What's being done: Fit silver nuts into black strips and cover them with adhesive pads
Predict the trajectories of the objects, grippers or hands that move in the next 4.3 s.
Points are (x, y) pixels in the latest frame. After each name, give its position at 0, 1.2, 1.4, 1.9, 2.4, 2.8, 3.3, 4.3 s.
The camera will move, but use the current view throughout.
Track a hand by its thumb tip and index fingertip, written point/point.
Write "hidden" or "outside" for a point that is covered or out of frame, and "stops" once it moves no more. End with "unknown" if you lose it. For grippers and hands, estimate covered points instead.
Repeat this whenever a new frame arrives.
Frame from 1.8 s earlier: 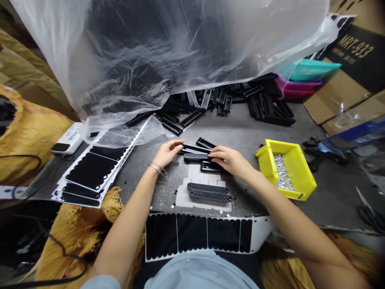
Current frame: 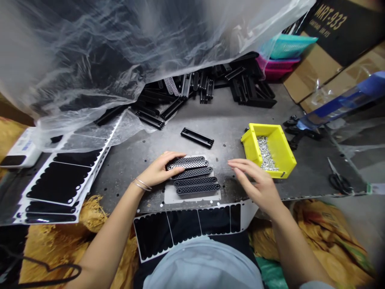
black lattice plastic strip: (188, 160) (193, 163) (192, 163) (195, 163) (192, 164) (189, 165) stops
black lattice plastic strip: (189, 165) (195, 169) (193, 170) (195, 170) (193, 171) (190, 172) stops
pinch of silver nuts: hidden (262, 143) (201, 170) (193, 175) stops
left hand: (184, 168)/(186, 157) (183, 168)/(187, 160) (183, 164)/(187, 160) (197, 203)/(191, 158) (185, 171)/(187, 171) (170, 173)/(175, 169) (169, 179)/(177, 171) (169, 176)/(176, 172)
right hand: (238, 174)/(228, 167) (258, 146)/(255, 145) (207, 171)/(198, 171) (202, 183)/(193, 177) (203, 168)/(203, 168) (208, 171)/(207, 163) (208, 170)/(207, 164) (201, 170)/(198, 169)

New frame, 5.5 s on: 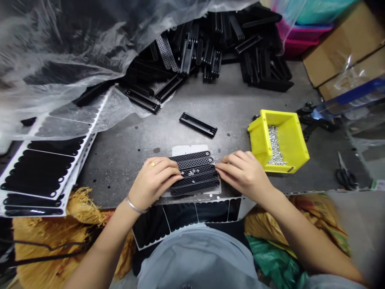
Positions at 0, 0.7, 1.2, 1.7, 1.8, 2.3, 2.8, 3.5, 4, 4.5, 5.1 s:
left hand: (180, 175)/(181, 175) (170, 179)/(174, 170) (180, 179)/(183, 176) (171, 180)/(174, 178) (171, 181)/(174, 179) (168, 186)/(174, 180) (179, 197)/(174, 181) (170, 197)/(175, 182) (170, 181)/(173, 180) (181, 192)/(177, 179) (181, 196)/(176, 181)
right hand: (218, 169)/(216, 168) (210, 178)/(210, 168) (218, 179)/(216, 176) (216, 189)/(216, 177) (216, 189)/(216, 176) (219, 191)/(216, 181) (215, 190)/(214, 178) (215, 196)/(214, 176) (199, 187)/(197, 182) (227, 189)/(222, 189) (225, 193)/(220, 188)

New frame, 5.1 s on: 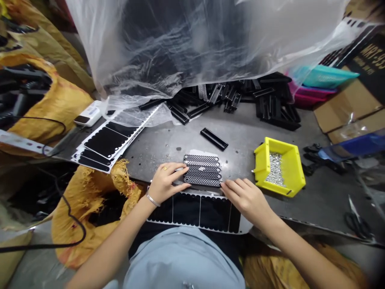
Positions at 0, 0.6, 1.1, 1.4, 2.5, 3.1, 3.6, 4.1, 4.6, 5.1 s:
left hand: (189, 183)/(189, 169) (200, 170)/(202, 170) (187, 172)/(187, 173) (185, 173)/(188, 174) (181, 178)/(190, 174) (184, 187)/(194, 182) (233, 204)/(235, 197) (215, 196)/(220, 193) (183, 183)/(182, 179) (186, 178)/(184, 184)
right hand: (225, 190)/(222, 186) (216, 183)/(214, 178) (194, 176)/(192, 177) (188, 187)/(187, 183) (188, 189)/(185, 181) (201, 172)/(196, 168) (261, 190)/(257, 179) (263, 218)/(263, 215) (192, 184)/(190, 181) (200, 184)/(197, 178)

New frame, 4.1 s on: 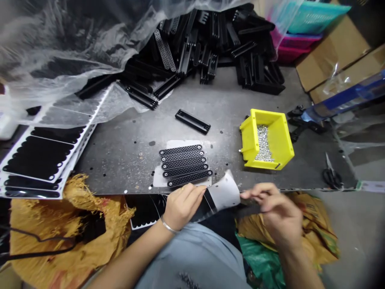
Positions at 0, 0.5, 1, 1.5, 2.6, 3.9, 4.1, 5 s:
white sheet of black adhesive pads: (189, 205) (185, 202) (185, 202) (185, 202) (178, 204) (174, 202) (174, 202) (198, 209)
black oblong adhesive pad: hidden hidden hidden hidden (202, 189) (170, 177) (174, 175) (185, 170)
left hand: (203, 193)/(208, 188) (165, 186)/(162, 182) (167, 180)/(166, 187) (166, 181)/(163, 188) (194, 203)/(201, 199) (162, 175)/(165, 179) (164, 175)/(164, 180) (200, 205)/(202, 199)
right hand: (257, 209)/(257, 207) (174, 188)/(171, 185) (183, 186)/(179, 179) (214, 177)/(207, 174) (204, 195)/(199, 184) (171, 179)/(168, 178) (180, 178)/(177, 173) (234, 198)/(225, 192)

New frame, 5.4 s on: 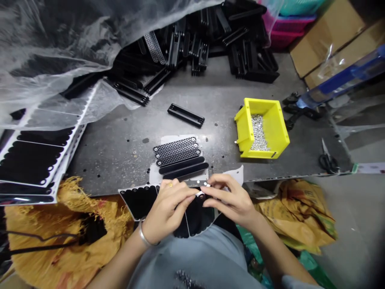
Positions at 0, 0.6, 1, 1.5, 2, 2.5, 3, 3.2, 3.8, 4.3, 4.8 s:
white sheet of black adhesive pads: (186, 210) (194, 192) (194, 192) (194, 192) (194, 192) (191, 207) (197, 191) (194, 191) (194, 191) (194, 191) (202, 191)
black oblong adhesive pad: (205, 195) (213, 153) (168, 164) (173, 163) (177, 160) stops
black oblong adhesive pad: hidden hidden hidden hidden hidden (190, 194) (225, 176) (176, 153) (163, 158) (174, 154) (177, 154)
left hand: (191, 194)/(200, 196) (197, 175)/(180, 135) (154, 164)/(152, 157) (157, 164)/(158, 168) (155, 165)/(155, 169) (182, 196)/(187, 202) (183, 189)/(186, 185) (155, 166)/(158, 164) (154, 157)/(157, 161) (155, 155)/(155, 162) (189, 196)/(192, 182)
right hand: (208, 206)/(202, 194) (205, 152)/(198, 142) (168, 168)/(164, 168) (175, 165)/(171, 161) (197, 154)/(192, 152) (196, 199)/(187, 190) (215, 181)/(212, 171) (179, 157)/(168, 149) (162, 159)/(158, 160) (190, 148)/(186, 149) (223, 194)/(219, 194)

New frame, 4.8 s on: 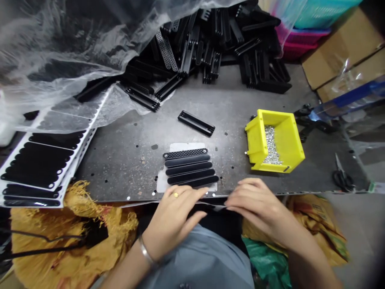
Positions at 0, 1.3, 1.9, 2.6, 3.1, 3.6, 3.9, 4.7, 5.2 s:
black lattice plastic strip: (185, 153) (185, 153) (185, 153) (189, 152) (183, 153) (184, 146) (185, 142) (185, 142) (186, 148)
black lattice plastic strip: (191, 177) (191, 177) (191, 177) (196, 174) (183, 174) (188, 171) (192, 170) stops
black lattice plastic strip: (195, 184) (195, 184) (195, 184) (199, 182) (184, 183) (190, 181) (192, 180) stops
white sheet of black adhesive pads: (211, 202) (201, 220) stops
black oblong adhesive pad: (195, 183) (195, 183) (195, 183) (199, 181) (185, 182) hidden hidden hidden hidden
black oblong adhesive pad: (191, 176) (191, 176) (191, 176) (196, 173) (183, 173) hidden hidden hidden hidden
black oblong adhesive pad: hidden (169, 157) (183, 155) (189, 152) (183, 153) hidden hidden hidden hidden
left hand: (199, 208)/(203, 195) (161, 156)/(167, 157) (164, 156)/(167, 160) (200, 191)/(189, 148) (187, 203)/(146, 148) (191, 186)/(167, 153) (182, 184)/(180, 160) (186, 185)/(181, 155) (164, 157)/(173, 152)
right hand: (236, 209)/(231, 208) (172, 160)/(168, 161) (196, 154)/(193, 152) (226, 161)/(219, 155) (181, 189)/(166, 148) (197, 171)/(199, 144) (211, 177)/(208, 163) (215, 182)/(212, 182) (223, 184)/(220, 178)

